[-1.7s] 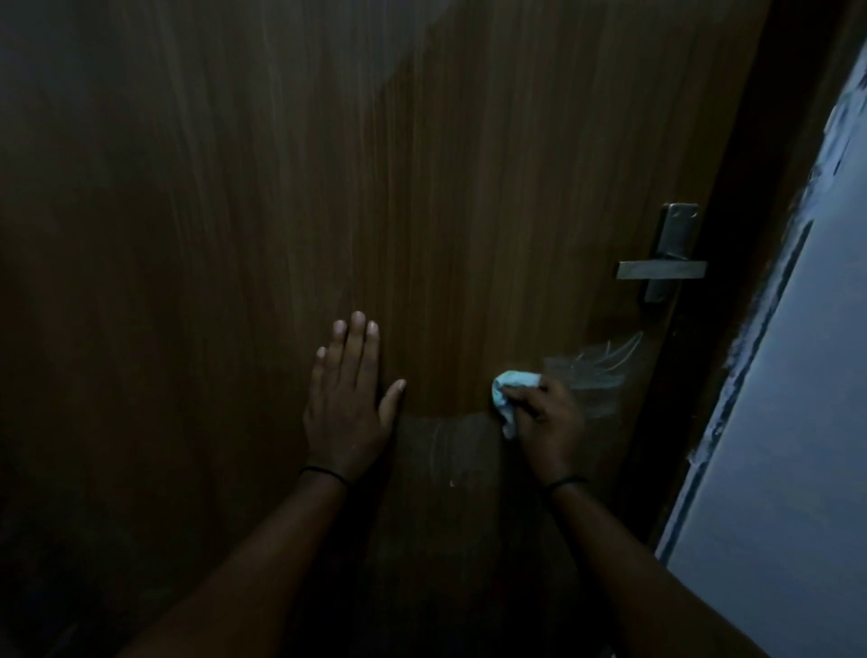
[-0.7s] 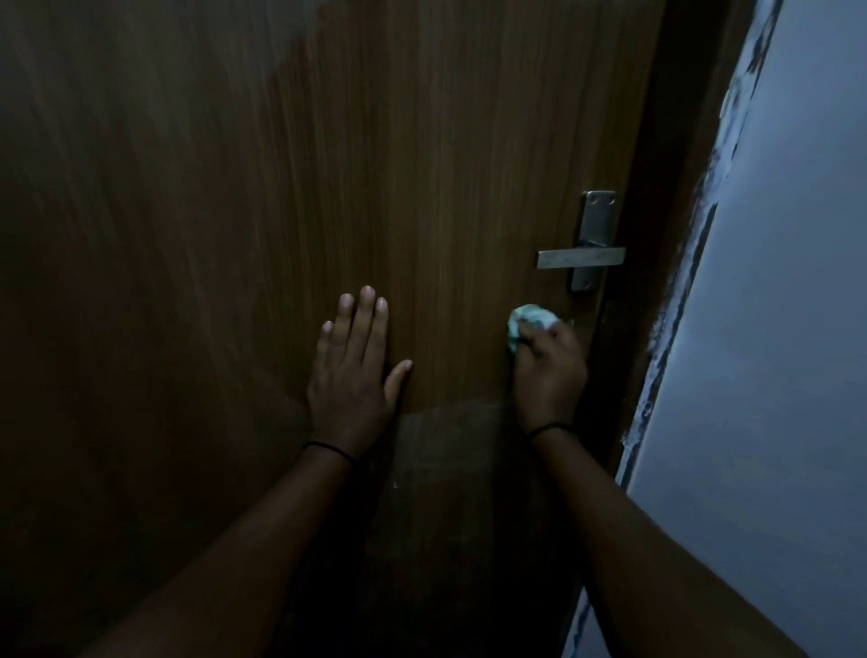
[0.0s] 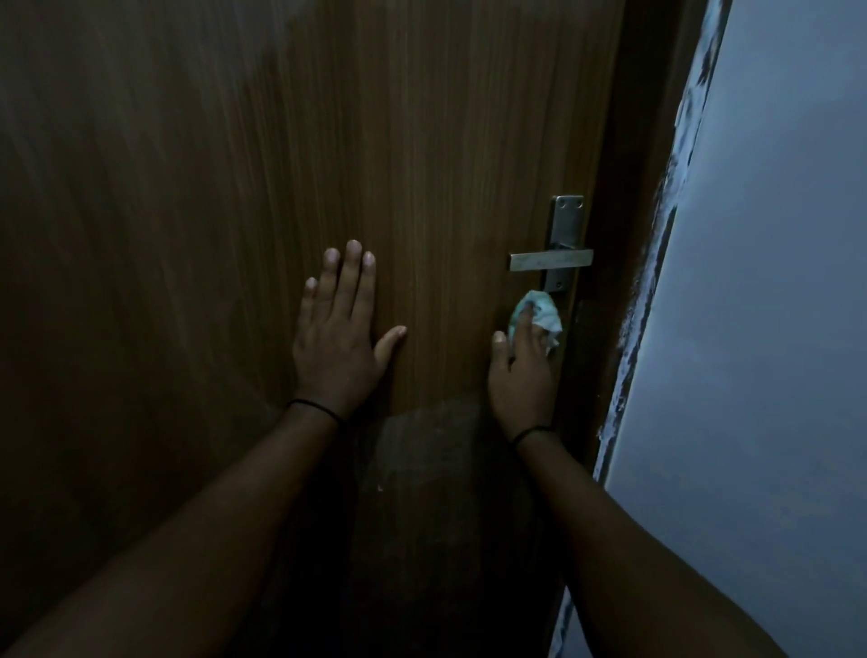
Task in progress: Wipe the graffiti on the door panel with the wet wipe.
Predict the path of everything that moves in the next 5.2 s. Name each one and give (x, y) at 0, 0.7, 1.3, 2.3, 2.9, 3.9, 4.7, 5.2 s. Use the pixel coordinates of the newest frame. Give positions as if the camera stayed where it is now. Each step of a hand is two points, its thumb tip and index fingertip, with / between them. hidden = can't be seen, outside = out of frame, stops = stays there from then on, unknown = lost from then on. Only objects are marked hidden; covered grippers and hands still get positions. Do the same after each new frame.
crumpled white-green wet wipe: (536, 316) (483, 391) (522, 400) (365, 451) (368, 474) (326, 421) (369, 9) (344, 444)
left hand: (399, 325)/(358, 257) (341, 346)/(310, 284) (334, 365)/(303, 304) (318, 371)/(300, 317) (312, 385)/(297, 333) (229, 396)/(211, 344) (172, 311)/(131, 252) (224, 403)/(194, 348)
right hand: (496, 334)/(527, 302) (462, 416)/(476, 382) (495, 423)/(519, 391) (318, 488)/(354, 442) (324, 499)/(366, 465) (332, 473)/(313, 444) (326, 79)/(348, 2) (376, 482)/(361, 464)

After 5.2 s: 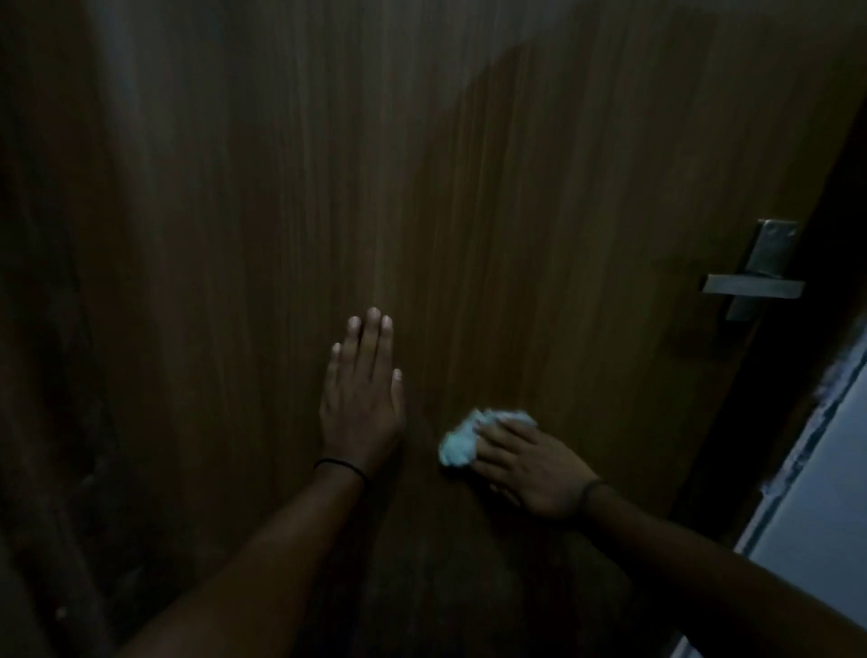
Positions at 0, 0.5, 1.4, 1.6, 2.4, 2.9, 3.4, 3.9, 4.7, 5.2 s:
crumpled white-green wet wipe: (474, 434) (478, 405) (558, 26) (576, 42) (462, 249) outside (498, 71) (490, 252) (619, 458) (446, 452)
left hand: (395, 371)/(381, 317) (407, 350)/(391, 300) (462, 220)/(443, 158) (459, 224)/(441, 161) (387, 266)/(367, 202) (406, 233)/(388, 167) (381, 237)/(359, 170) (376, 280)/(357, 219) (435, 336)/(425, 281) (413, 328)/(403, 273)
right hand: (503, 478)/(488, 457) (516, 450)/(497, 439) (514, 114)/(521, 37) (548, 114)/(548, 52) (451, 309)/(438, 266) (564, 35)/outside (455, 154)/(459, 83) (496, 294)/(483, 261) (615, 470)/(604, 460) (444, 453)/(453, 447)

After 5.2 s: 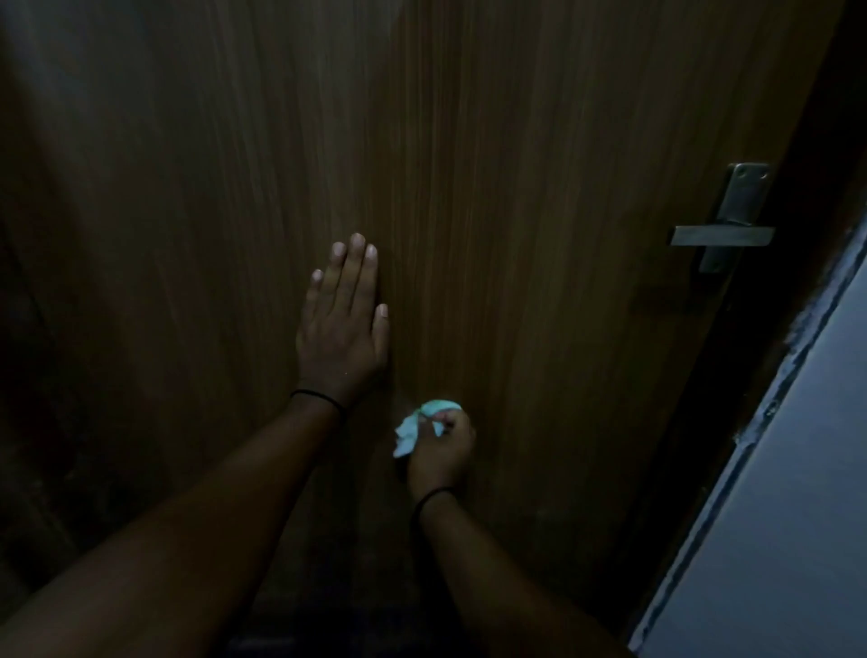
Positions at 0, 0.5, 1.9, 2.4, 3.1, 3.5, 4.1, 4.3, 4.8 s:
crumpled white-green wet wipe: (424, 423) (442, 139) (729, 188) (674, 205) (688, 290) (693, 358) (686, 360) (616, 459) (632, 368)
left hand: (379, 303)/(363, 246) (340, 276)/(313, 223) (483, 249)/(455, 186) (490, 235)/(460, 169) (501, 244)/(473, 181) (516, 251)/(489, 186) (476, 252)/(449, 188) (474, 257)/(450, 193) (470, 246)/(443, 181)
right hand: (423, 425)/(430, 419) (441, 158)/(440, 134) (715, 240)/(724, 201) (704, 239)/(682, 205) (720, 266)/(725, 251) (689, 366)/(687, 366) (686, 366)/(683, 363) (628, 425)/(644, 429) (643, 345)/(644, 346)

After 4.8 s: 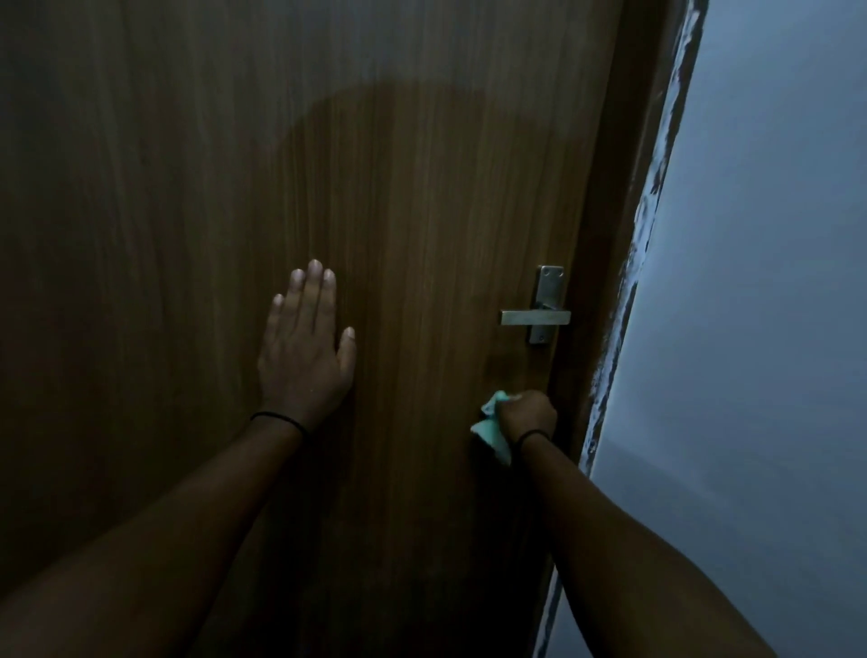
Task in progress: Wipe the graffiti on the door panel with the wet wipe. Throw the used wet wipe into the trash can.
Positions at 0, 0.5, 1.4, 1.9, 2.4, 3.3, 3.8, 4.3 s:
crumpled white-green wet wipe: (493, 422) (543, 216) (571, 147) (533, 186) (426, 340) (256, 474) outside outside
left hand: (345, 326)/(320, 273) (336, 309)/(312, 254) (315, 256)/(284, 198) (305, 255)/(274, 197) (322, 315)/(299, 261) (157, 509)/(142, 447) outside outside
right hand: (499, 402)/(501, 402) (552, 222)/(548, 213) (525, 167)/(545, 142) (530, 204)/(532, 180) (429, 360)/(421, 345) (270, 494)/(261, 481) outside outside

